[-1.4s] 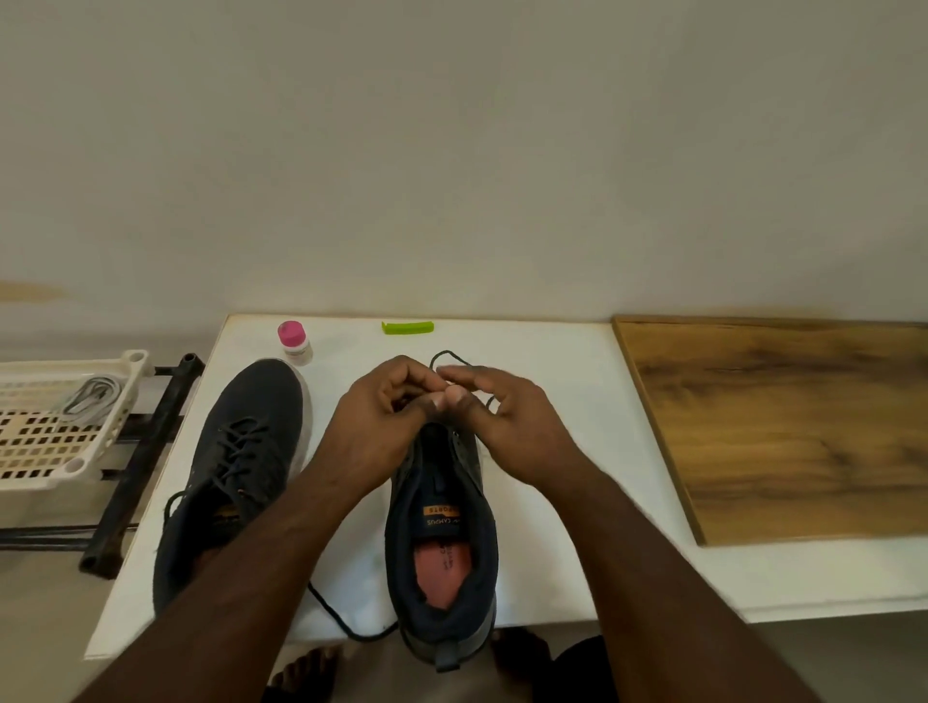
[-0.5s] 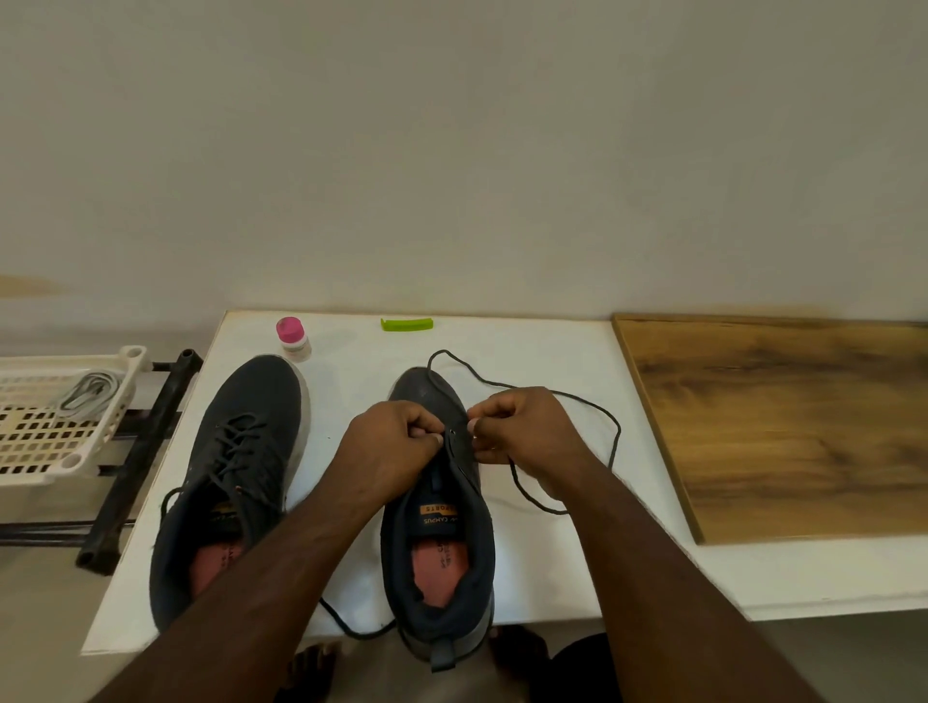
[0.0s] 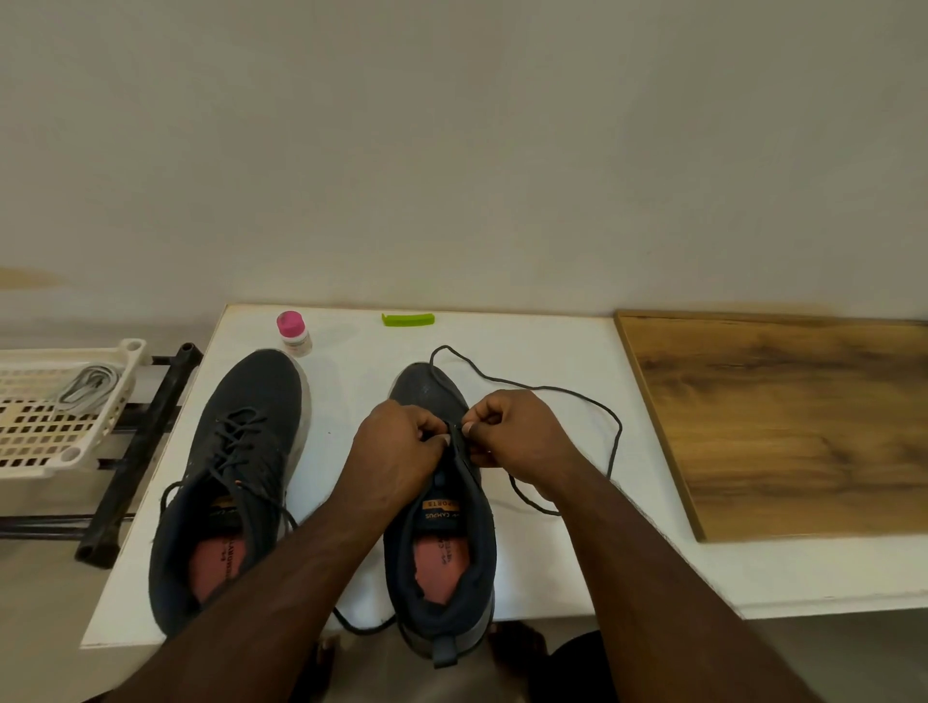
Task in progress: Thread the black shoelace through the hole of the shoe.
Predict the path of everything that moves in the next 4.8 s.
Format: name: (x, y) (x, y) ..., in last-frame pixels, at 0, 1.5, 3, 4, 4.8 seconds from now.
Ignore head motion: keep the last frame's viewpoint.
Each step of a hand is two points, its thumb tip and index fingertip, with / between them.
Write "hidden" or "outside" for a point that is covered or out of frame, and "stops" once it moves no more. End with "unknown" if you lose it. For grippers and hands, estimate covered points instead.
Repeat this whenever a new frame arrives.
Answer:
black shoelace: (554, 388) (543, 389) (529, 402) (532, 403) (516, 408)
left hand: (442, 430)/(451, 428) (437, 441)/(410, 424) (399, 431)/(407, 442) (403, 423)/(406, 438) (357, 355)/(368, 357)
right hand: (472, 428)/(468, 434) (436, 392)/(429, 388) (424, 432)/(427, 442) (424, 428)/(426, 438) (390, 466)/(393, 448)

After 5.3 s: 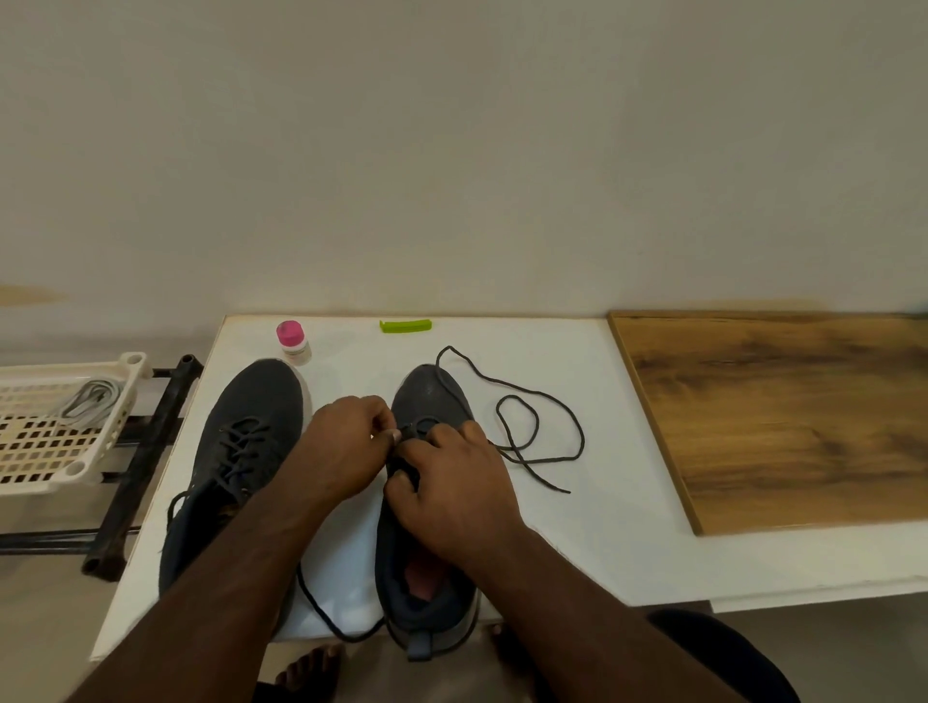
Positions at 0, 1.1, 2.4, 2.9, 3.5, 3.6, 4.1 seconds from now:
black shoelace: (515, 410) (494, 399) (429, 411) (423, 418) (443, 421) (445, 420) (457, 416)
left hand: (391, 420)/(393, 427) (400, 390)/(395, 392) (395, 370)/(398, 363) (385, 362)/(388, 356) (358, 364)/(372, 336) (369, 356)/(390, 346) (424, 385)/(422, 350)
right hand: (399, 466)/(400, 456) (398, 467)/(396, 462) (395, 467)/(395, 462) (393, 471)/(391, 458) (520, 465)/(527, 461) (543, 403)/(542, 408) (485, 374)/(479, 365)

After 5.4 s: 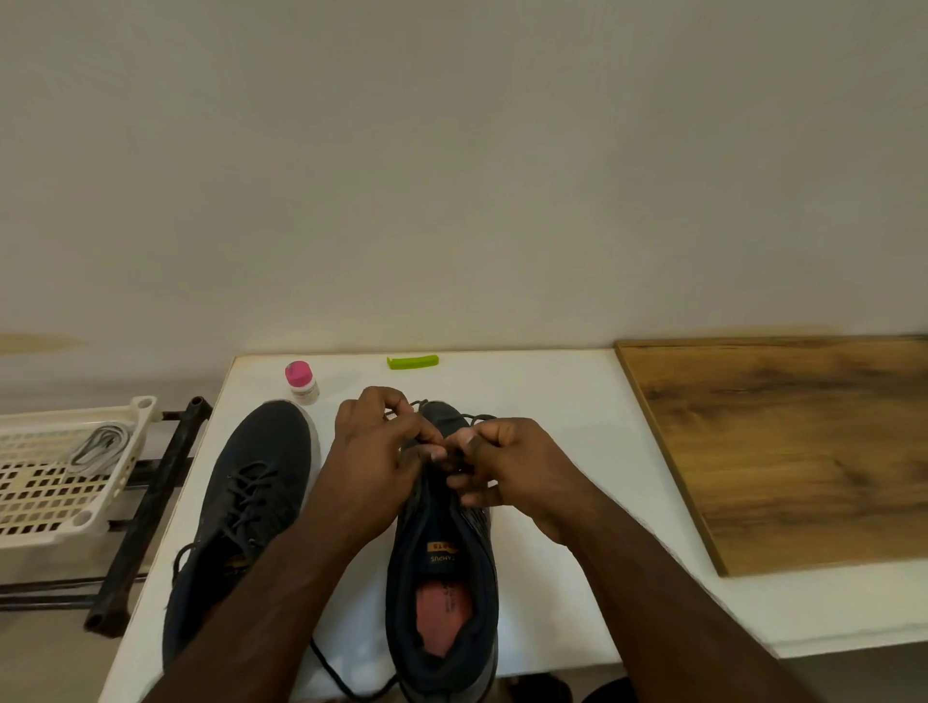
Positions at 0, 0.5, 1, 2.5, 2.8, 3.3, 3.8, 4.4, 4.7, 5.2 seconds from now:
black shoelace: (457, 442) (463, 450) (463, 454) (453, 468) (461, 457) (489, 401) (494, 405) (480, 398) (485, 387) (467, 442)
left hand: (433, 445)/(441, 442) (450, 443)/(459, 451) (438, 427)/(447, 439) (462, 474)/(456, 472) (457, 476)/(454, 476) (435, 420)/(444, 437) (392, 400)/(409, 408) (339, 410)/(343, 397) (336, 414)/(335, 382) (426, 410)/(437, 396)
right hand: (460, 436)/(441, 458) (461, 457)/(453, 481) (471, 456)/(452, 478) (458, 434)/(467, 458) (458, 412)/(448, 437) (527, 355)/(507, 384) (585, 341)/(553, 375) (642, 355)/(627, 362) (628, 353)/(634, 357) (449, 424)/(446, 394)

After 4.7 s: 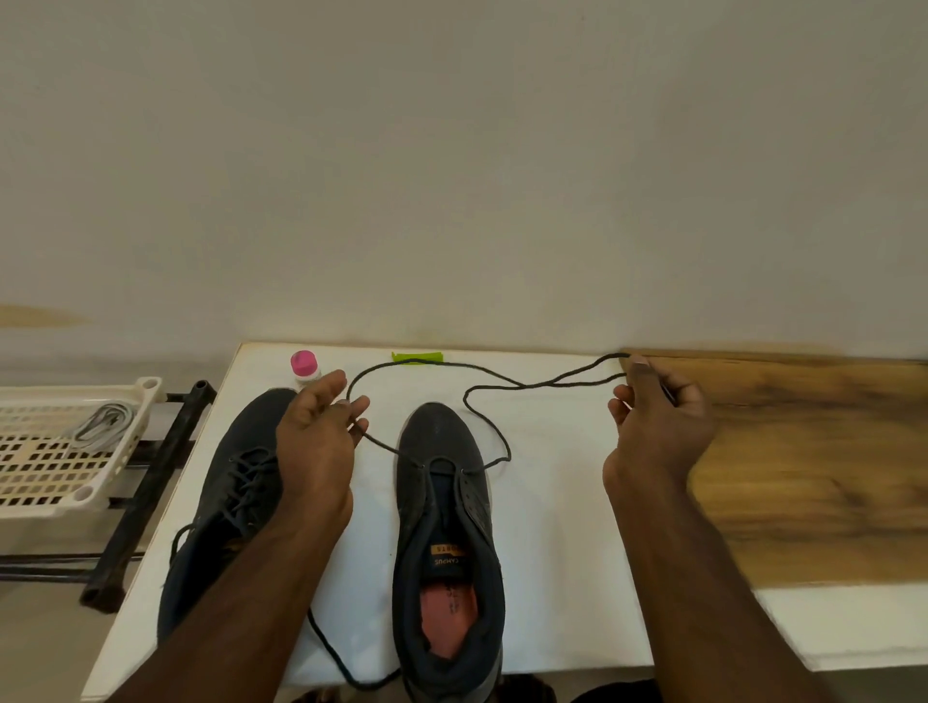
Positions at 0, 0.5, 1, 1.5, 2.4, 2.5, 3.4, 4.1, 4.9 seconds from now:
black shoelace: (489, 386) (468, 440) (458, 457) (463, 458) (479, 426) (479, 420) (444, 455) (441, 464) (429, 462)
left hand: (339, 404)/(341, 373) (430, 406)/(442, 392) (381, 447)/(371, 395) (332, 450)/(370, 383) (459, 441)/(470, 445) (446, 432)/(454, 445) (419, 437)/(404, 461) (445, 496)/(417, 488) (410, 480)/(415, 484)
right hand: (633, 360)/(639, 364) (452, 420)/(452, 390) (584, 474)/(572, 465) (545, 398)/(536, 409) (522, 390)/(514, 397) (526, 392)/(535, 394) (478, 435)/(467, 429) (459, 473)/(453, 467) (441, 472)/(436, 467)

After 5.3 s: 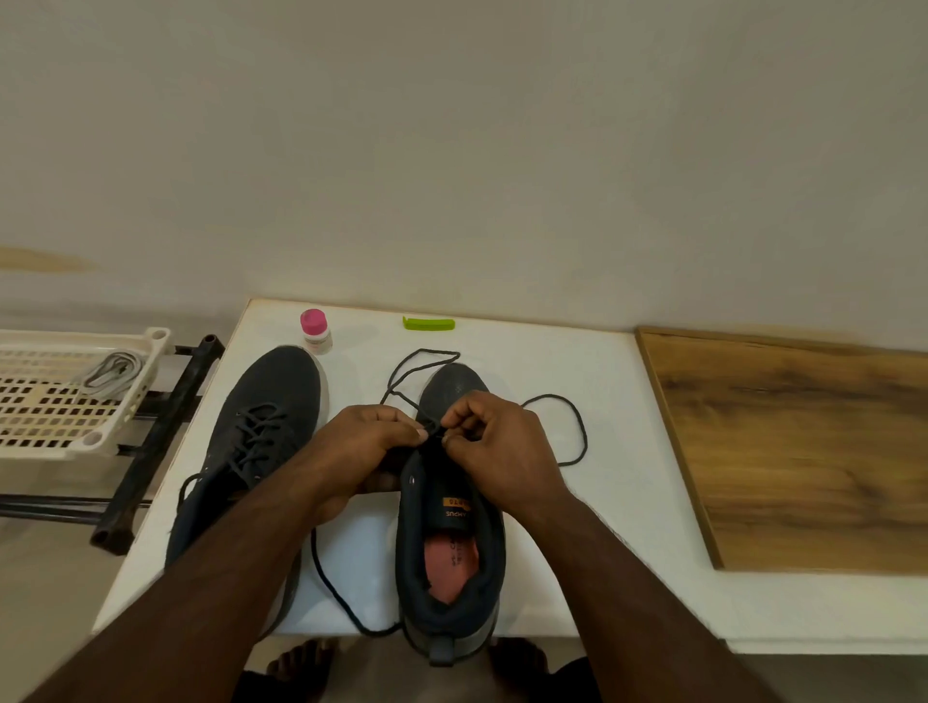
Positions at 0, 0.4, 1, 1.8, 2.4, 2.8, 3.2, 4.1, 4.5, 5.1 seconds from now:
black shoelace: (439, 428) (438, 426) (446, 420) (460, 426) (457, 420) (453, 417) (449, 420) (421, 411) (428, 419) (412, 404)
left hand: (422, 439)/(428, 440) (420, 442)/(428, 440) (433, 432)/(435, 433) (420, 417)/(426, 423) (424, 418)/(435, 416) (421, 388)/(423, 400) (431, 427)/(425, 435) (356, 346)/(367, 356) (424, 417)/(425, 432) (376, 372)/(386, 380)
right hand: (448, 437)/(441, 429) (447, 434)/(446, 428) (454, 431)/(450, 419) (426, 465)/(425, 451) (436, 461)/(430, 445) (436, 462)/(431, 444) (436, 463)/(427, 448) (438, 463)/(427, 439) (440, 462)/(427, 428) (436, 464)/(433, 434)

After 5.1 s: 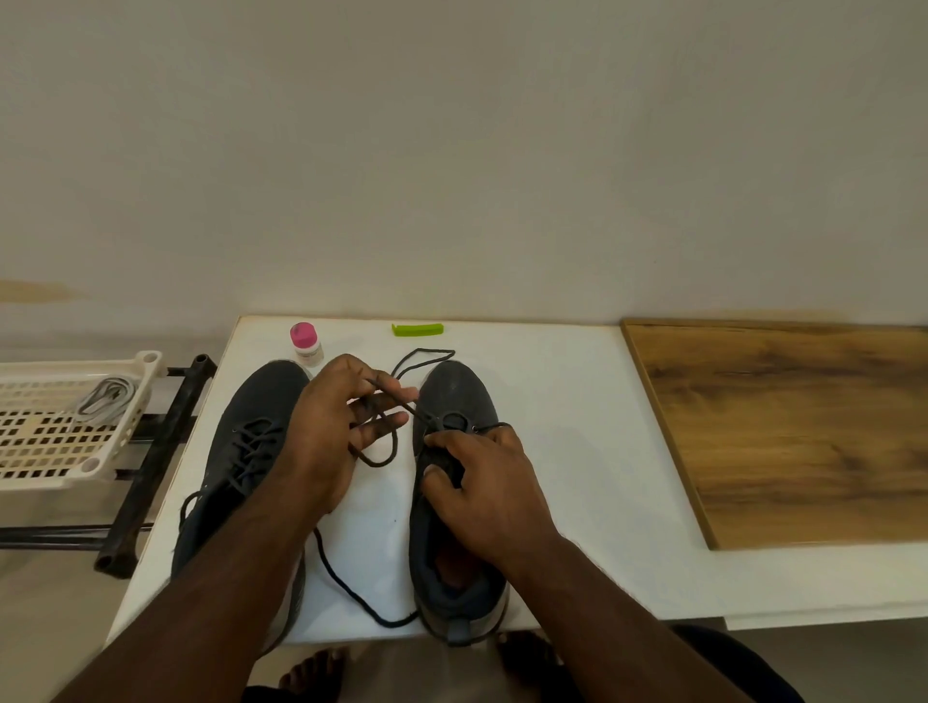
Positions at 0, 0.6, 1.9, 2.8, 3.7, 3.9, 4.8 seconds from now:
dark grey sneaker: (457, 500) (457, 499) (459, 498) (462, 506) (467, 520) stops
black shoelace: (405, 409) (395, 413) (388, 430) (401, 435) (379, 422) (377, 426) (377, 434)
left hand: (367, 381)/(377, 388) (392, 367)/(394, 398) (355, 450)/(356, 441) (410, 385)/(420, 378) (458, 445)/(455, 448) (457, 448)/(453, 455) (453, 450)/(458, 461)
right hand: (431, 466)/(427, 437) (433, 467)/(426, 433) (485, 427)/(488, 423) (478, 445)/(475, 456) (487, 459)/(471, 453) (484, 458)/(469, 452) (488, 443)/(473, 445)

